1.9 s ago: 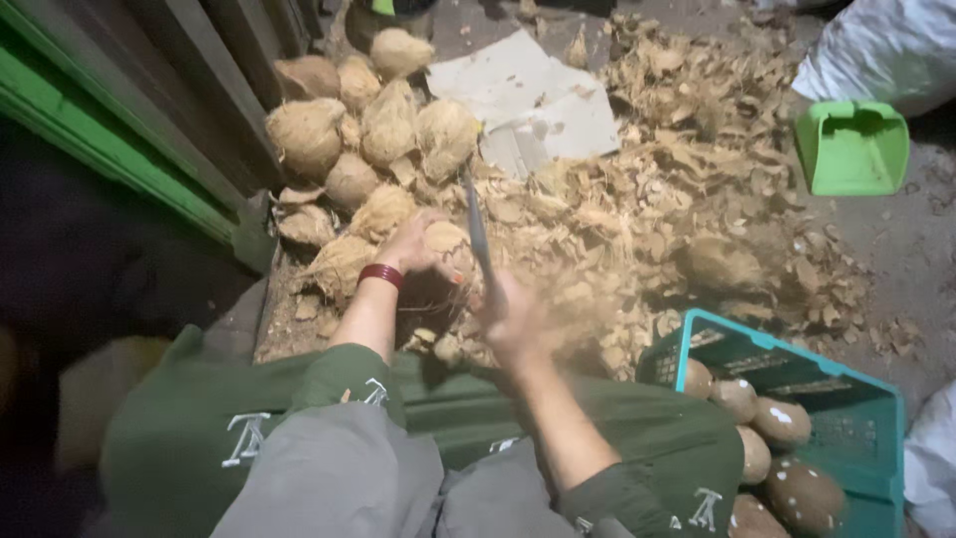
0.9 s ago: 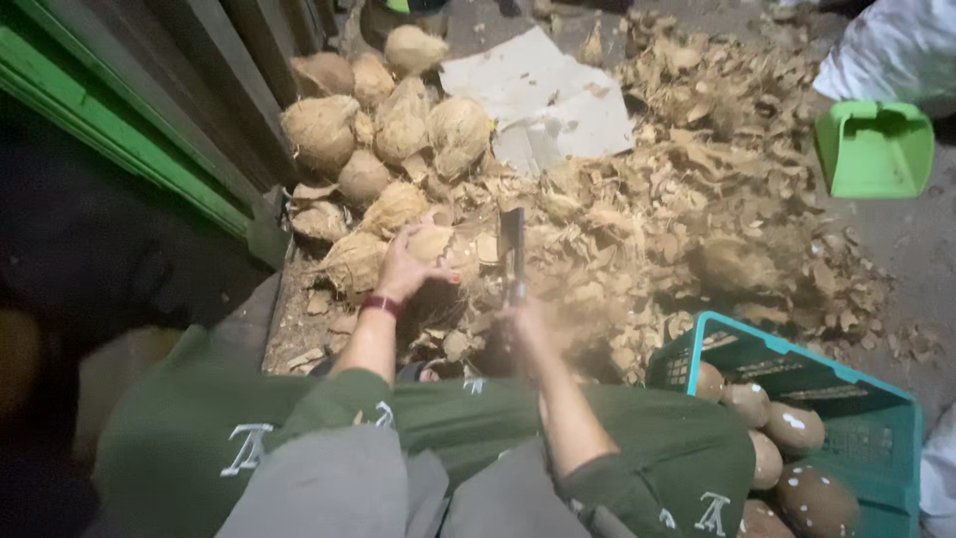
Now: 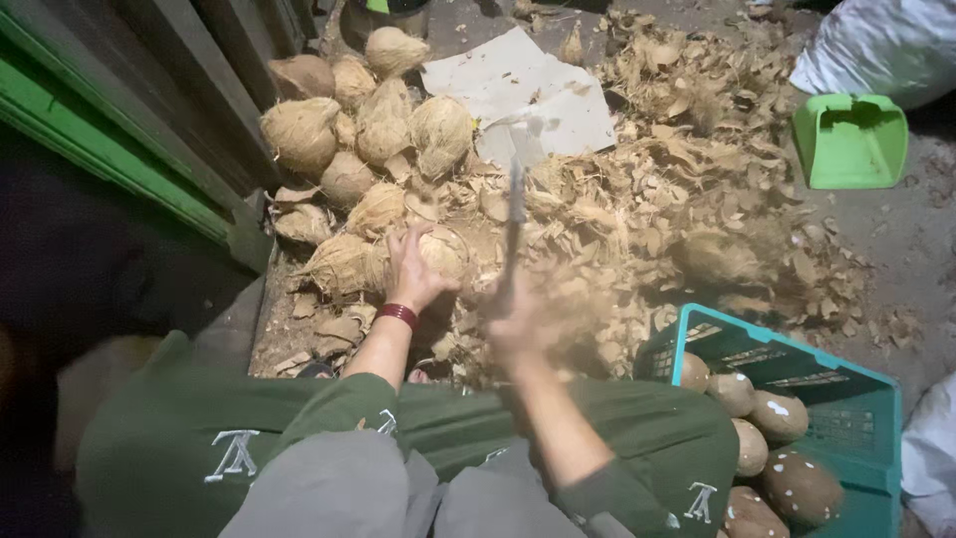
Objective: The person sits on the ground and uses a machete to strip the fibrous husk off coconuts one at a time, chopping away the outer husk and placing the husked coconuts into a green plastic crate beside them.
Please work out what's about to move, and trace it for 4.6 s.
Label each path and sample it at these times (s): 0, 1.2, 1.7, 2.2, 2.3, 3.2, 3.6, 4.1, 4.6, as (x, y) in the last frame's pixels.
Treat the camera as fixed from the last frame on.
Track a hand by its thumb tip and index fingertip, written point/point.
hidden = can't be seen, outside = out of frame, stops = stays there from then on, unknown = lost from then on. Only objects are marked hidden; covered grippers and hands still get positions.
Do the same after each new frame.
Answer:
machete: (514, 236) (477, 261) (490, 219) (471, 227) (477, 250) (474, 267) (475, 270) (489, 276) (492, 273)
left hand: (458, 290)/(426, 229) (463, 271)/(420, 220) (462, 259)/(426, 217) (454, 261)/(434, 213) (454, 279)/(433, 218) (467, 286)/(434, 218) (452, 270)/(432, 217) (461, 269)/(434, 213) (471, 275)/(444, 227)
right hand: (485, 298)/(490, 293) (474, 317)/(475, 304) (485, 307)/(490, 290) (476, 309)/(472, 291) (483, 307)/(480, 300) (471, 320)/(467, 315) (474, 322)/(471, 319) (482, 328)/(479, 314) (481, 322)/(474, 303)

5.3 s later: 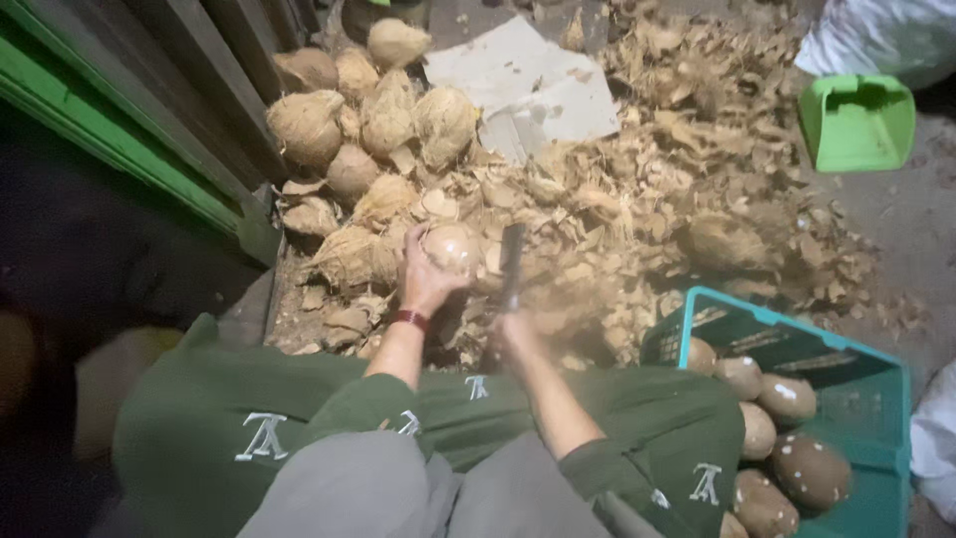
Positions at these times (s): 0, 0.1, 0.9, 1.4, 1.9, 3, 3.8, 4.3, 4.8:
machete: (511, 272) (504, 271) (501, 254) (469, 224) (528, 202) (483, 259) (477, 259) (472, 267) (489, 255)
round partly shelled coconut: (447, 253) (443, 253) (443, 243) (446, 245) (447, 240) (444, 247) (436, 244) (430, 240) (448, 245)
left hand: (467, 274)/(428, 224) (466, 278)/(430, 222) (461, 257)/(432, 201) (457, 264)/(453, 204) (457, 273)/(441, 207) (449, 284)/(444, 221) (458, 278)/(431, 213) (452, 248)/(423, 208) (465, 281)/(454, 208)
right hand: (487, 321)/(484, 318) (489, 315)/(487, 312) (493, 317)/(486, 297) (492, 284)/(487, 279) (495, 277)/(501, 273) (469, 307)/(470, 288) (462, 309)/(463, 286) (472, 307)/(477, 281) (484, 310)/(480, 293)

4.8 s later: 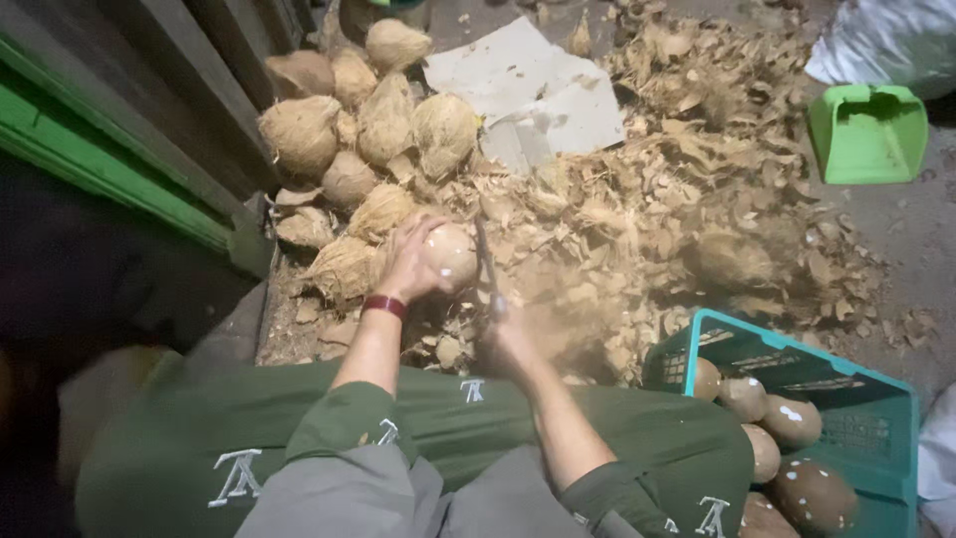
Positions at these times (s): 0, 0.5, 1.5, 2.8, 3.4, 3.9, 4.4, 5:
machete: (488, 266) (498, 274) (507, 255) (511, 254) (504, 241) (496, 267) (486, 264) (521, 273)
round partly shelled coconut: (445, 256) (453, 250) (440, 248) (429, 249) (428, 260) (424, 261) (446, 255) (452, 254)
left hand: (463, 293)/(452, 217) (471, 267)/(446, 211) (463, 272)/(431, 217) (458, 265)/(407, 217) (452, 272)/(408, 218) (453, 274)/(403, 228) (459, 266)/(426, 210) (482, 277)/(445, 216)
right hand: (482, 324)/(478, 305) (491, 318)/(487, 298) (498, 315)/(494, 309) (494, 314)/(493, 301) (493, 298)/(494, 287) (488, 321)/(485, 304) (497, 313)/(492, 303) (493, 321)/(491, 304)

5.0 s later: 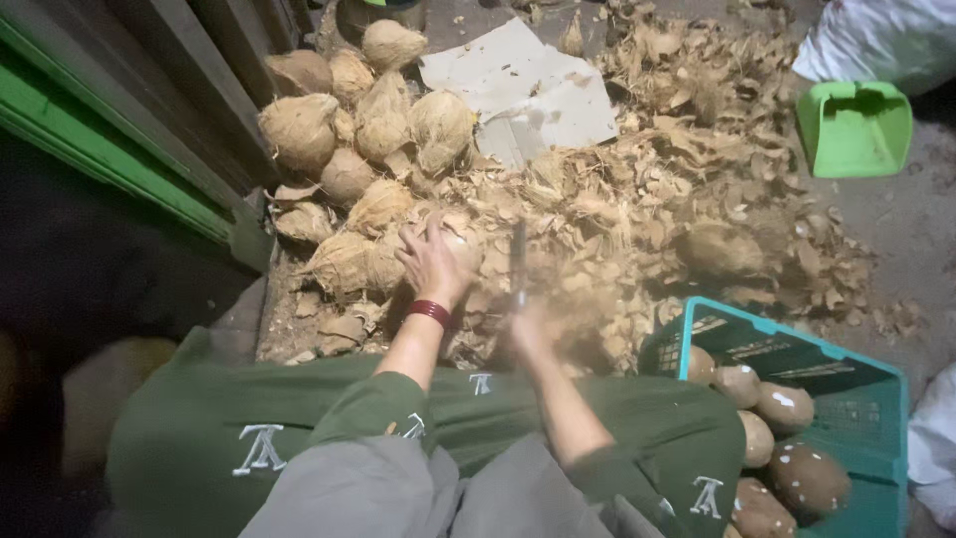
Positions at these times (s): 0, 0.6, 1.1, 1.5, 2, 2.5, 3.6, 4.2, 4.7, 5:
machete: (518, 267) (518, 261) (516, 263) (476, 242) (465, 219) (498, 271) (485, 242) (472, 255) (534, 214) (465, 252)
round partly shelled coconut: (450, 250) (448, 248) (435, 241) (438, 243) (435, 244) (444, 248) (444, 238) (435, 246) (434, 238) (428, 240)
left hand: (480, 272)/(442, 212) (479, 273)/(430, 205) (462, 267)/(414, 212) (467, 259)/(423, 204) (458, 257)/(435, 193) (461, 273)/(445, 212) (469, 258)/(447, 208) (466, 274)/(433, 212) (458, 251)/(430, 199) (457, 258)/(427, 201)
right hand: (491, 316)/(489, 299) (496, 308)/(489, 298) (485, 308)/(482, 304) (479, 305)/(478, 284) (478, 296)/(475, 274) (490, 322)/(488, 312) (478, 304)/(483, 289) (468, 303)/(469, 295) (493, 288)/(499, 286) (450, 301)/(452, 287)

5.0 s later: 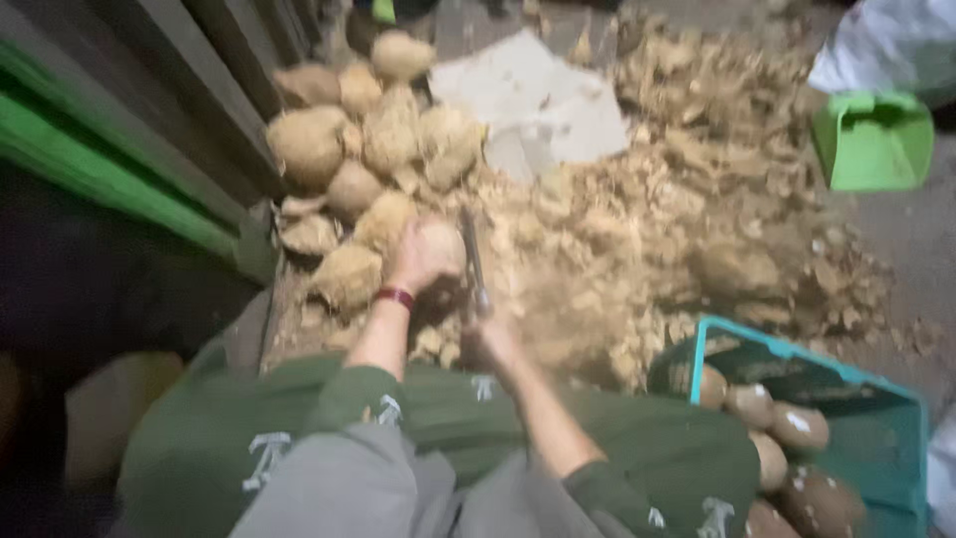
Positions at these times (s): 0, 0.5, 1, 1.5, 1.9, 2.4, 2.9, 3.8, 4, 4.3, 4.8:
machete: (474, 265) (526, 256) (528, 211) (489, 284) (488, 264) (494, 265) (496, 229) (485, 264) (476, 267) (472, 263) (513, 273)
round partly shelled coconut: (436, 251) (449, 266) (450, 263) (448, 256) stops
left hand: (465, 271)/(435, 212) (462, 305)/(448, 245) (470, 299)/(452, 235) (472, 290)/(443, 227) (461, 294)/(449, 229) (461, 279)/(418, 222) (458, 275)/(422, 220) (461, 295)/(442, 221) (466, 290)/(434, 219) (462, 283)/(429, 214) (461, 266)/(433, 206)
right hand: (458, 314)/(459, 300) (491, 316)/(498, 305) (502, 308)/(510, 305) (485, 336)/(486, 326) (478, 318)/(483, 312) (487, 321)/(479, 316) (493, 308)/(491, 307) (473, 322)/(467, 298) (474, 334)/(473, 304) (488, 329)/(473, 305) (496, 321)/(492, 310)

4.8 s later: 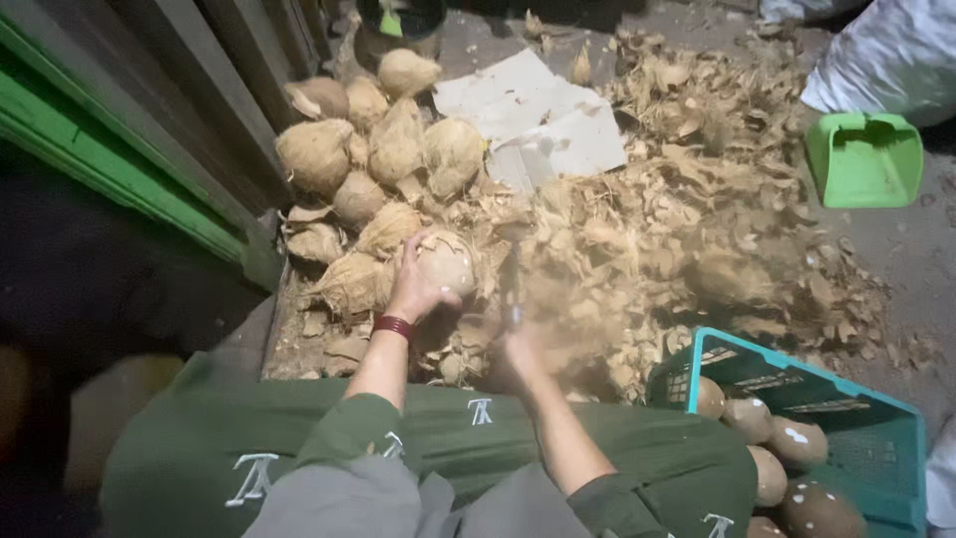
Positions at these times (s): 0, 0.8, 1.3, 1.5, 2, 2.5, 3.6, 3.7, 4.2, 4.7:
machete: (512, 285) (506, 252) (484, 273) (486, 273) (472, 248) (489, 256) (489, 267) (488, 238) (497, 265) (483, 294)
left hand: (461, 278)/(435, 219) (447, 259)/(433, 225) (478, 292)/(434, 232) (471, 277)/(434, 239) (459, 272)/(445, 221) (464, 297)/(442, 229) (452, 295)/(423, 234) (449, 295)/(423, 235) (454, 285)/(413, 236) (460, 286)/(420, 234)
right hand: (496, 333)/(491, 322) (497, 328)/(496, 313) (483, 345)/(483, 314) (485, 345)/(480, 326) (479, 323)/(481, 318) (480, 330)/(484, 322) (481, 330)/(483, 317) (479, 320)/(482, 308) (485, 334)/(481, 315) (480, 341)/(475, 335)

